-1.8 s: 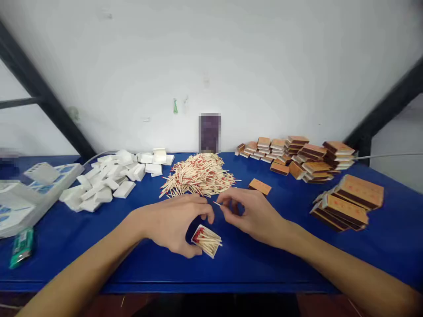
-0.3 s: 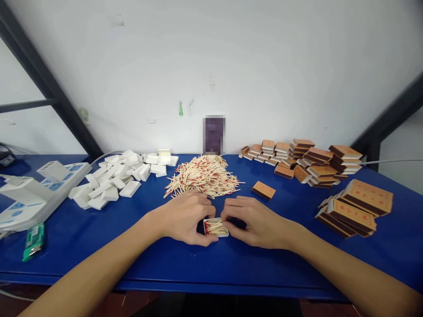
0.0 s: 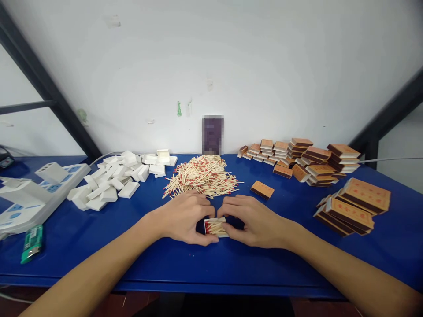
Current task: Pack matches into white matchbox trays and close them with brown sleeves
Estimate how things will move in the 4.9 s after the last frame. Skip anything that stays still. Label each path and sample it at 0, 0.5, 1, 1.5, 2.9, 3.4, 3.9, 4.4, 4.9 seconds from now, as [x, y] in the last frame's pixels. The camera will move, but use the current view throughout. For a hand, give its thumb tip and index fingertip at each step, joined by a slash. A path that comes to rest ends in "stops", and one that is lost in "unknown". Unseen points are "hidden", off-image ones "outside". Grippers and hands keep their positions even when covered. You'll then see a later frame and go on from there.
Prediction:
white matchbox tray with matches: [215, 227] [216, 229] [220, 226] [217, 237] stops
small bunch of red-tipped matches: hidden [191, 202] [191, 202] [191, 202] [196, 204] [207, 209] [209, 210] [212, 211] [212, 211]
left hand: [217, 243]/[208, 224] [190, 182]/[182, 191] [186, 181]/[180, 189] [190, 186]/[182, 194] [195, 203]/[198, 205] [201, 201]/[203, 202] [198, 206]/[201, 208] [208, 206]/[208, 207] [204, 204]/[205, 207]
right hand: [226, 223]/[222, 224] [223, 224]/[223, 226] [223, 238]/[217, 229] [222, 248]/[216, 243] [224, 205]/[220, 208] [216, 211]/[211, 212] [218, 211]/[218, 216] [220, 207]/[219, 211] [226, 203]/[218, 205]

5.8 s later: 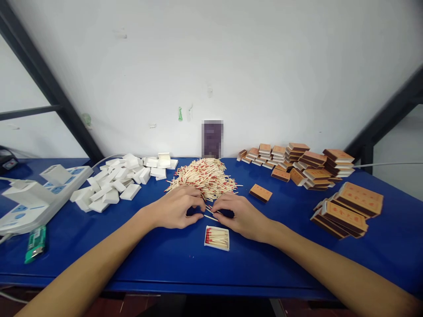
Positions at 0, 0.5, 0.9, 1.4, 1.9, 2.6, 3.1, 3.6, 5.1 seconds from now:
small bunch of red-tipped matches: [211, 214] [210, 216] [215, 215] [217, 207] [217, 213] stops
left hand: [202, 216]/[204, 215] [195, 216]/[196, 219] [208, 220]/[209, 219] [219, 200]/[217, 205] [203, 187]/[206, 186] [198, 202]/[198, 205] [195, 208]/[195, 210] [197, 211]/[197, 213] [210, 206]/[207, 207]
right hand: [215, 214]/[211, 216] [225, 214]/[223, 219] [222, 215]/[218, 218] [215, 208]/[213, 204] [222, 214]/[222, 214] [219, 202]/[212, 202] [205, 200]/[204, 201] [212, 198]/[208, 203] [218, 205]/[222, 209]

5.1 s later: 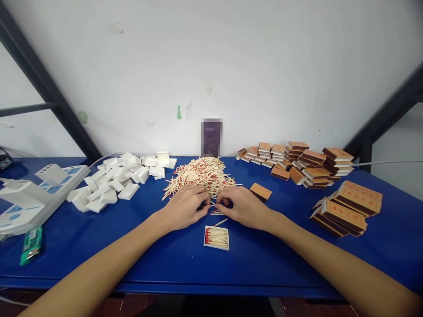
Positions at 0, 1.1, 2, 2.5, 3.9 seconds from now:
left hand: [210, 205]/[207, 207] [208, 206]/[206, 209] [203, 213]/[208, 211] [204, 214]/[210, 210] [210, 205]/[210, 203]
right hand: [218, 205]/[221, 208] [229, 210]/[232, 215] [225, 218]/[226, 216] [226, 214]/[227, 217] [228, 202]/[225, 205]

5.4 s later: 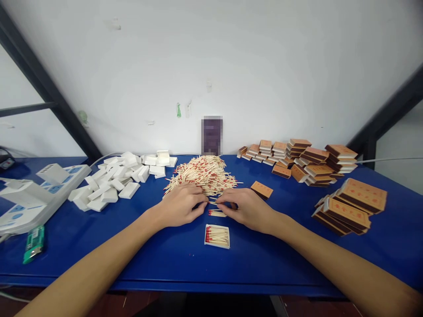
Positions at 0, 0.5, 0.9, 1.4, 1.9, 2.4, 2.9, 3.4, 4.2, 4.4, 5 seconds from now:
small bunch of red-tipped matches: [217, 213] [217, 213] [217, 213] [216, 212] [216, 213] [217, 212] [218, 210] [219, 210] [216, 210] [218, 210] [218, 228]
left hand: [206, 204]/[207, 205] [206, 206]/[211, 206] [205, 207]/[210, 209] [204, 209]/[209, 212] [203, 208]/[210, 212] [203, 208]/[208, 210] [210, 213]/[211, 211] [215, 215]/[213, 211] [211, 209]/[208, 210] [213, 210]/[209, 210] [209, 232]/[209, 232]
right hand: [219, 206]/[217, 209] [223, 202]/[224, 208] [223, 207]/[222, 211] [220, 210]/[220, 214] [219, 210]/[221, 214] [219, 214]/[220, 215] [221, 212]/[222, 213] [222, 213]/[221, 211] [221, 213]/[222, 216] [222, 213]/[223, 215] [224, 235]/[228, 236]

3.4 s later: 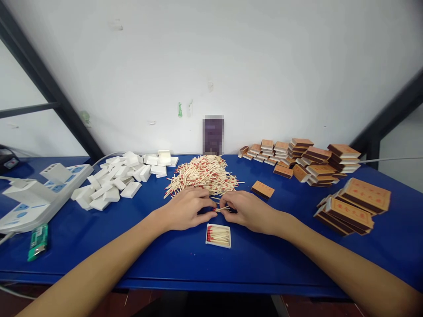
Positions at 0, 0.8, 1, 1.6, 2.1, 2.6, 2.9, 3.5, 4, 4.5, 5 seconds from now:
white matchbox tray with matches: [218, 235] [218, 235] [218, 235] [218, 235] [218, 229] [216, 226] [217, 226] [218, 225] [216, 223] [217, 220] [218, 212]
brown matchbox sleeve: [262, 190] [262, 190] [262, 190] [262, 190] [262, 190] [262, 190] [262, 190] [262, 190] [260, 187] [253, 209] [237, 216]
small bunch of red-tipped matches: [220, 210] [218, 209] [219, 210] [220, 227] [219, 224] hidden hidden hidden hidden hidden hidden
left hand: [216, 214]/[215, 210] [213, 208]/[210, 210] [215, 210]/[210, 210] [210, 232]/[210, 232] [211, 225]/[209, 224] [212, 236]/[206, 221] [213, 238]/[205, 221] [214, 236]/[207, 219] [212, 236]/[204, 221] [214, 229]/[209, 221] [215, 220]/[211, 217]
right hand: [224, 212]/[223, 211] [222, 212]/[224, 215] [224, 212]/[225, 215] [225, 235]/[230, 236] [227, 232]/[225, 228] [224, 226]/[230, 230] [225, 224]/[226, 228] [220, 225]/[218, 225] [255, 183]/[256, 178] [257, 215]/[253, 206] [241, 227]/[234, 212]

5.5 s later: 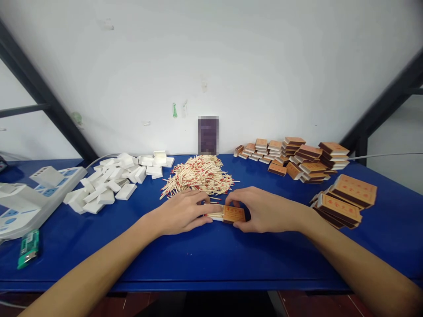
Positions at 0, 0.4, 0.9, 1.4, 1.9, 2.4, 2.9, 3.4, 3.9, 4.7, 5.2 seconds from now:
brown matchbox sleeve: [233, 214] [235, 212] [234, 212] [226, 211] [219, 218] [221, 223] [352, 199] [347, 202] [343, 202] [345, 199] [345, 199]
left hand: [212, 219]/[220, 210] [212, 218]/[221, 209] [211, 219]/[222, 200] [216, 224]/[224, 201] [217, 235]/[219, 215] [217, 237]/[214, 224] [218, 224]/[216, 226] [283, 222]/[287, 210] [329, 206]/[332, 199] [294, 215]/[301, 205] [144, 179]/[149, 172]
right hand: [237, 225]/[231, 212] [239, 222]/[234, 211] [236, 221]/[231, 210] [226, 221]/[222, 209] [220, 229]/[221, 218] [223, 236]/[216, 223] [350, 207]/[343, 189] [366, 222]/[365, 199] [357, 217]/[358, 197] [337, 228]/[337, 231] [264, 167]/[263, 163]

